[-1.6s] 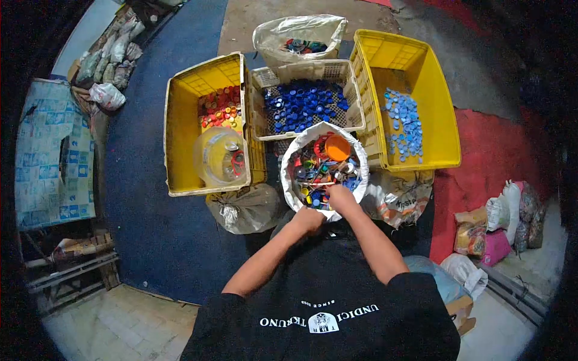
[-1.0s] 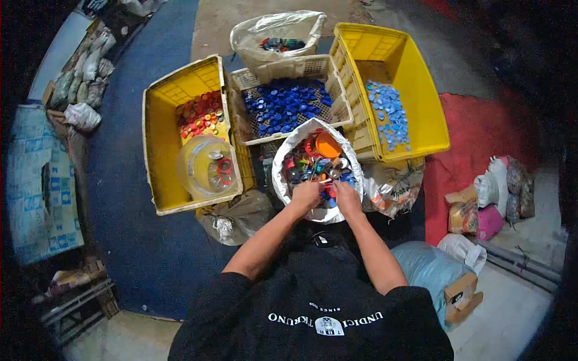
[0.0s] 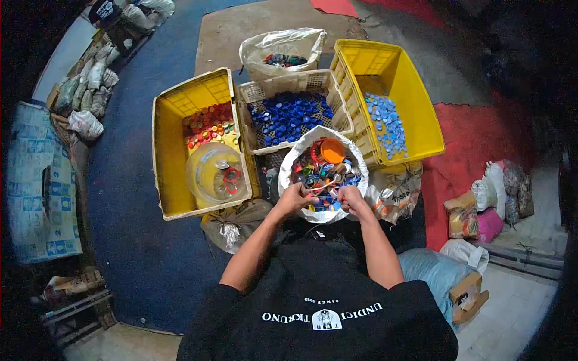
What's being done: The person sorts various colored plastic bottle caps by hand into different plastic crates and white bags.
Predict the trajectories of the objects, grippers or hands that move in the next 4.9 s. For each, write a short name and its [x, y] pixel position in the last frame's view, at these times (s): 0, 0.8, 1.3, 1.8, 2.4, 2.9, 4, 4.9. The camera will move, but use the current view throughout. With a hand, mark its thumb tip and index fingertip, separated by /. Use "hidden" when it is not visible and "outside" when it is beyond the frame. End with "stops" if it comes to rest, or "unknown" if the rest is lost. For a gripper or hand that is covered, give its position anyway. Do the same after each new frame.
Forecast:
orange plastic lid: [332, 151] [332, 151] [332, 151] [332, 151] [332, 151] [332, 151] [329, 178] [361, 171]
red plastic ring handle: [317, 149] [317, 149] [317, 149] [317, 149] [317, 149] [317, 149] [317, 149] [319, 173]
red bottle cap: [340, 196] hidden hidden [324, 190] [235, 144] hidden hidden hidden
red bottle cap: hidden [288, 193] [285, 192] [301, 193] [214, 156] hidden hidden hidden
left hand: [319, 200]/[304, 197] [302, 195]/[293, 195] [294, 188]/[292, 194] [295, 185]/[302, 184] [199, 155]/[211, 150] [239, 194]/[247, 191] [300, 185]/[304, 175] [317, 183]/[306, 182]
right hand: [341, 194]/[343, 197] [317, 188]/[320, 187] [320, 192]/[320, 190] [327, 190]/[328, 188] [234, 123]/[225, 133] [310, 170]/[304, 170] [330, 192]/[331, 189] [359, 174]/[360, 175]

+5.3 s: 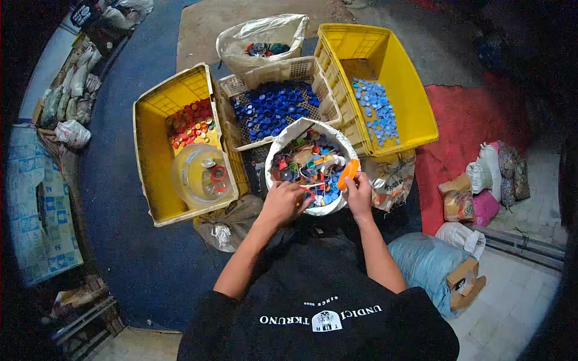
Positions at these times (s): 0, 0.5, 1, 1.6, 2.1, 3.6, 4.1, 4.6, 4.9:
orange plastic lid: [349, 174] [314, 180] [304, 193] [302, 198] [290, 185] [305, 197] [316, 188] [323, 196] [314, 210]
red plastic ring handle: [307, 193] [302, 190] [304, 174] [316, 187] [328, 174] [218, 177] stops
left hand: [313, 197]/[302, 195] [296, 179]/[310, 184] [287, 195]/[290, 187] [283, 196]/[286, 185] [278, 193]/[274, 184] [240, 192]/[241, 186] [280, 222]/[286, 218] [295, 191]/[293, 187] [277, 200]/[275, 202]
right hand: [347, 177]/[348, 177] [313, 202]/[317, 193] [308, 192]/[312, 172] [314, 206]/[322, 192] [340, 181]/[341, 172] [309, 174]/[311, 168] [330, 182]/[332, 178] [336, 198]/[336, 191] [327, 209]/[322, 206]

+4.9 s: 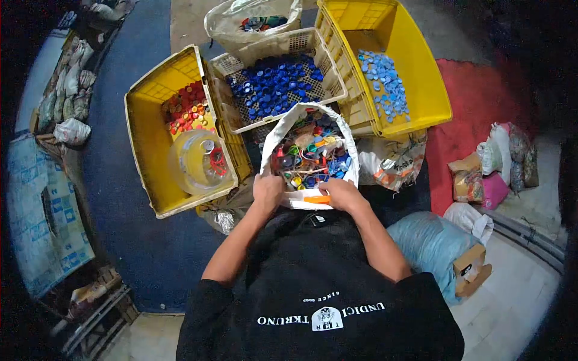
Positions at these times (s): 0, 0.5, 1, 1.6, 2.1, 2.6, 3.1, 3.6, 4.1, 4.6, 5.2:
orange plastic lid: [317, 199] [329, 161] [359, 118] [330, 175] [357, 169] [303, 185] [271, 190] [295, 175] [308, 183] stops
clear plastic cup: hidden [288, 163] [311, 148] [318, 146] [280, 157] [305, 191] hidden hidden hidden hidden hidden
whitish plastic scrap: hidden hidden hidden hidden hidden hidden hidden [306, 140] [306, 140] [306, 140] [322, 137]
left hand: [279, 187]/[277, 189] [282, 169]/[277, 167] [311, 162]/[303, 154] [313, 161]/[309, 155] [269, 162]/[269, 157] [299, 184]/[291, 172] [271, 189]/[263, 182] [292, 174]/[282, 161] [300, 182]/[304, 171] [299, 188]/[300, 170] [298, 185]/[299, 169]
right hand: [331, 196]/[326, 193] [339, 164]/[343, 159] [374, 123]/[375, 118] [342, 160]/[336, 154] [364, 153]/[360, 150] [314, 176]/[314, 168] [323, 150]/[325, 129] [315, 192]/[314, 187] [331, 151]/[328, 147] [324, 157]/[323, 152] [324, 143]/[323, 143]

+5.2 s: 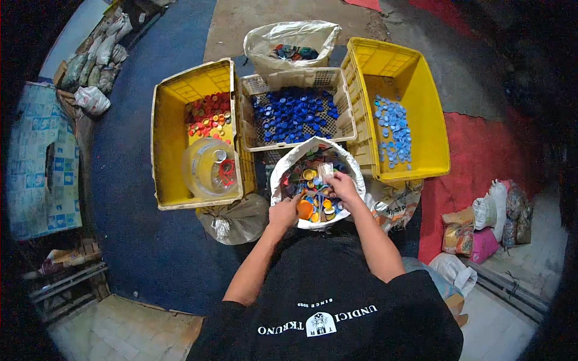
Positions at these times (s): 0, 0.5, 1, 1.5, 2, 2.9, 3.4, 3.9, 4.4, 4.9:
whitish plastic scrap: [326, 171] [343, 186] [368, 188] [396, 213] hidden hidden hidden hidden hidden hidden
left hand: [296, 210]/[300, 196] [303, 200]/[306, 192] [315, 204]/[318, 194] [332, 203]/[331, 183] [311, 191]/[310, 189] [324, 185]/[323, 181] [318, 185]/[316, 177] [312, 186]/[304, 186] [306, 189]/[306, 180] [308, 198]/[308, 194]
right hand: [327, 177]/[326, 177] [331, 195]/[335, 193] [368, 195]/[367, 193] [406, 206]/[401, 203] [336, 194]/[338, 182] [337, 203]/[344, 200] [329, 188]/[336, 182] [327, 194]/[331, 194] [325, 196]/[325, 190] [311, 204]/[314, 192]

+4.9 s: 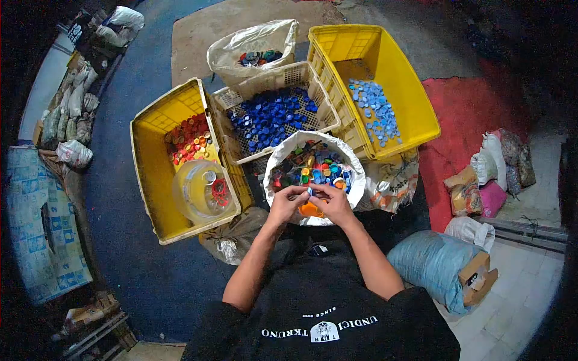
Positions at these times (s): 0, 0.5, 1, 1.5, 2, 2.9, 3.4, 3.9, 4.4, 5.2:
light blue bottle cap: [311, 191] [295, 192] [310, 193] hidden hidden hidden hidden hidden hidden hidden
light blue bottle cap: hidden [318, 161] [319, 176] hidden hidden hidden hidden hidden hidden hidden
red bottle cap: hidden hidden hidden hidden hidden hidden hidden [315, 190] [325, 202] [344, 195]
left hand: [307, 193]/[307, 190] [294, 190]/[293, 185] [306, 191]/[305, 187] [383, 111]/[385, 118] [341, 201]/[332, 200] [319, 179]/[316, 170] [323, 171]/[315, 169] [322, 195]/[315, 192] [328, 204]/[322, 207] [340, 208]/[337, 199]
right hand: [312, 199]/[313, 186] [316, 162]/[319, 156] [319, 186]/[319, 183] [397, 138]/[405, 128] [339, 163]/[334, 156] [333, 166]/[333, 161] [327, 165]/[327, 164] [323, 170]/[328, 167] [339, 188]/[335, 179] [348, 202]/[352, 191]

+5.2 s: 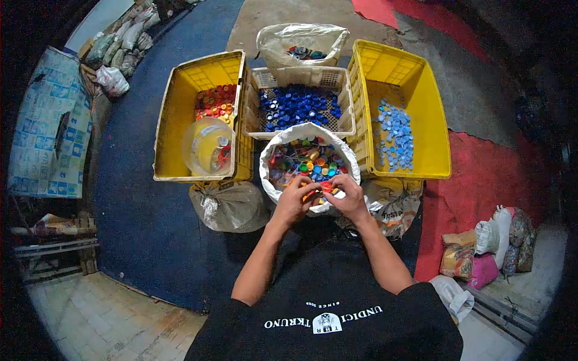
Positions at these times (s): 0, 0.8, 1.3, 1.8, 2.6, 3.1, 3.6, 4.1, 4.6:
orange plastic lid: [300, 191] [300, 191] [300, 191] [300, 191] [300, 191] [300, 191] [295, 191] [312, 175] [322, 159]
red bottle cap: [325, 187] [296, 196] [277, 194] [284, 185] [262, 160] hidden hidden hidden hidden
left hand: [317, 197]/[317, 187] [297, 197]/[297, 193] [278, 195]/[278, 189] [287, 187]/[285, 180] [260, 160]/[264, 158] [201, 122]/[204, 119] [268, 201]/[275, 199] [261, 212]/[263, 213] [259, 216]/[262, 213]
right hand: [326, 194]/[334, 185] [305, 203]/[305, 198] [304, 174]/[305, 170] [300, 169]/[303, 165] [267, 163]/[269, 163] [247, 129]/[253, 119] [291, 192]/[300, 174] [309, 172]/[318, 162] [287, 202]/[292, 173]

